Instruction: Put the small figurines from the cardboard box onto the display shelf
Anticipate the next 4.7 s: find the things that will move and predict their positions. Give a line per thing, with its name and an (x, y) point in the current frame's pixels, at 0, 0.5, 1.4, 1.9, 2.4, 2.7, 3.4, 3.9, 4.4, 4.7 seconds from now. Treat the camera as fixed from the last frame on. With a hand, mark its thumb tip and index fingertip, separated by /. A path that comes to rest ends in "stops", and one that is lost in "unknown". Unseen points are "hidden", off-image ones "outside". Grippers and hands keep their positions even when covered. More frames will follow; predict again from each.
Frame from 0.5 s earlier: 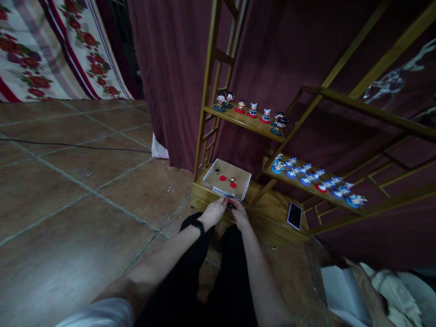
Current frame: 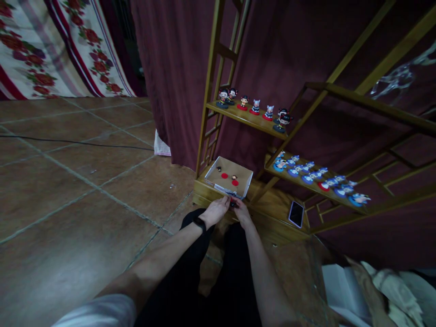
left hand: (225, 207)/(233, 199) (228, 204)/(227, 207) (231, 203)/(229, 204) (232, 203)/(230, 204) stops
right hand: (229, 207)/(230, 198) (229, 204)/(228, 202) (231, 201)/(230, 200) stops

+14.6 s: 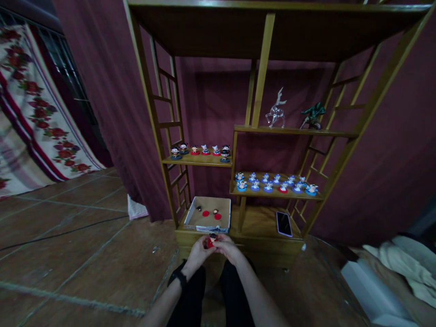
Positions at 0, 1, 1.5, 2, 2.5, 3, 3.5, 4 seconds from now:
black-haired figurine on red base: (210, 242) (210, 239) (210, 237) (196, 195) (209, 156) stops
left hand: (215, 248)/(213, 240) (216, 245)/(212, 238) (215, 245)/(211, 236) (202, 199)/(197, 193) (214, 161)/(210, 158) (216, 163)/(211, 162) stops

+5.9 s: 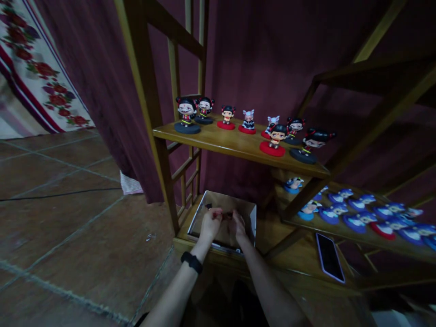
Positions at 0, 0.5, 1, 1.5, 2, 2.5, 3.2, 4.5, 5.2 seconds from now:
small black-haired figurine: hidden (239, 223) (238, 223) (245, 225) (245, 222) (243, 219) (241, 219) (244, 217) (247, 215)
round red figurine base: hidden (234, 226) (233, 226) (236, 225) (232, 221) (232, 222) (227, 219) (232, 225) (227, 221)
left hand: (221, 216)/(223, 212) (230, 236)/(233, 233) (231, 240)/(236, 234) (233, 224)/(233, 222) (231, 224)/(230, 217) (233, 218)/(234, 219) (231, 221)/(233, 219) (230, 233)/(235, 229) (225, 215)/(229, 218)

